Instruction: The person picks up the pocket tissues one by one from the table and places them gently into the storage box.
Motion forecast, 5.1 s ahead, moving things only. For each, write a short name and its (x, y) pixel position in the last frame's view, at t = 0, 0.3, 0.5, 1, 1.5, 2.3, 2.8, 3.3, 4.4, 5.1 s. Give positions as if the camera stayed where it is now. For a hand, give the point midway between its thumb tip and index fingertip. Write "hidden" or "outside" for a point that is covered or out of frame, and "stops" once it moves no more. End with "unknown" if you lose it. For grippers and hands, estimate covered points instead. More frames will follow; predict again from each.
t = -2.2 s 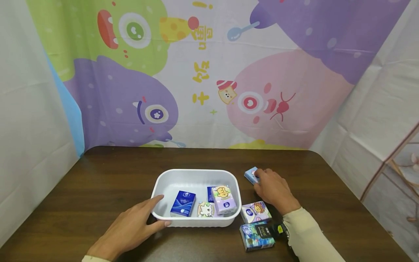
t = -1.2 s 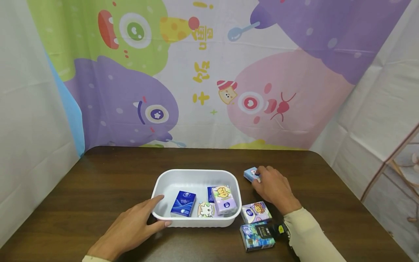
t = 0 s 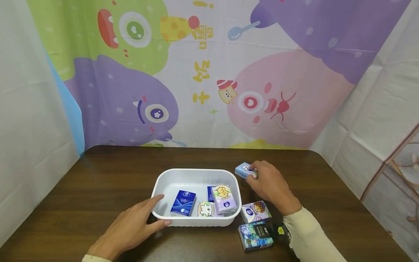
light blue tissue pack with white puppy: (245, 171) (243, 170) (240, 171) (233, 173) (225, 179) (212, 189) (206, 196) (201, 203) (197, 206) (200, 207)
right hand: (246, 171) (243, 170) (241, 170) (234, 173) (227, 179) (216, 188) (209, 195) (204, 201) (201, 204) (210, 195)

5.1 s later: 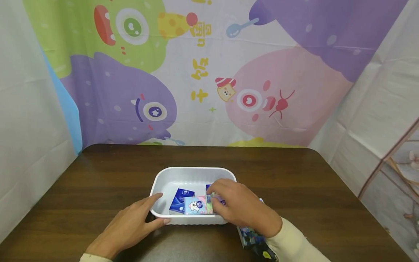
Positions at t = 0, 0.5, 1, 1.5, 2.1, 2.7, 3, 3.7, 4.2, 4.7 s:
lilac and white tissue pack with orange cartoon: (254, 208) (254, 208) (254, 208) (254, 208) (252, 206) (249, 201) (250, 197) (251, 189) (251, 182) (248, 180)
right hand: (209, 194) (223, 189) (237, 188) (243, 197) (243, 207) (243, 200) (242, 197) (244, 187) (243, 180) (239, 177)

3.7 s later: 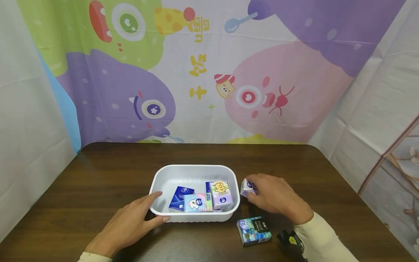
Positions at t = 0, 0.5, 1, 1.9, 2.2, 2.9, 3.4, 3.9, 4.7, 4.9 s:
lilac and white tissue pack with orange cartoon: (249, 188) (249, 182) (245, 179) (232, 177) (224, 178) (212, 176) (202, 175) (198, 178) (199, 183) (199, 184)
right hand: (243, 184) (243, 178) (238, 175) (226, 174) (218, 175) (207, 174) (198, 172) (195, 177) (195, 183) (195, 183)

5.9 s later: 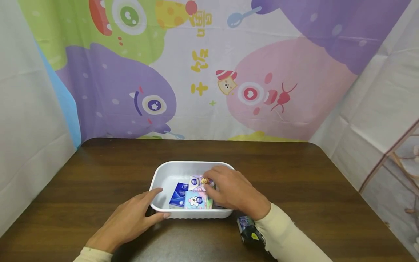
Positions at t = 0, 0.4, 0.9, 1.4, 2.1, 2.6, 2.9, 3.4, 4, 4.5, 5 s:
right hand: (203, 180) (209, 179) (218, 186) (227, 190) (240, 216) (241, 227) (240, 227) (238, 225) (234, 223) (230, 225) (228, 220)

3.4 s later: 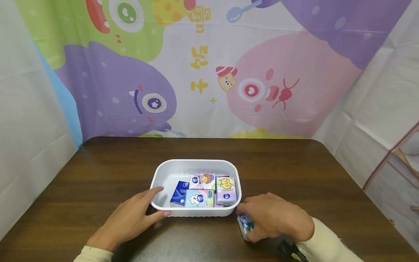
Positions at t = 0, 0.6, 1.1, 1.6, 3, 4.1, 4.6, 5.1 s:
black and blue-green floral tissue pack: (247, 226) (244, 225) (243, 227) (240, 225) (220, 182) (213, 172) stops
right hand: (240, 223) (235, 221) (231, 223) (229, 219) (209, 177) (207, 169) (212, 167) (217, 166)

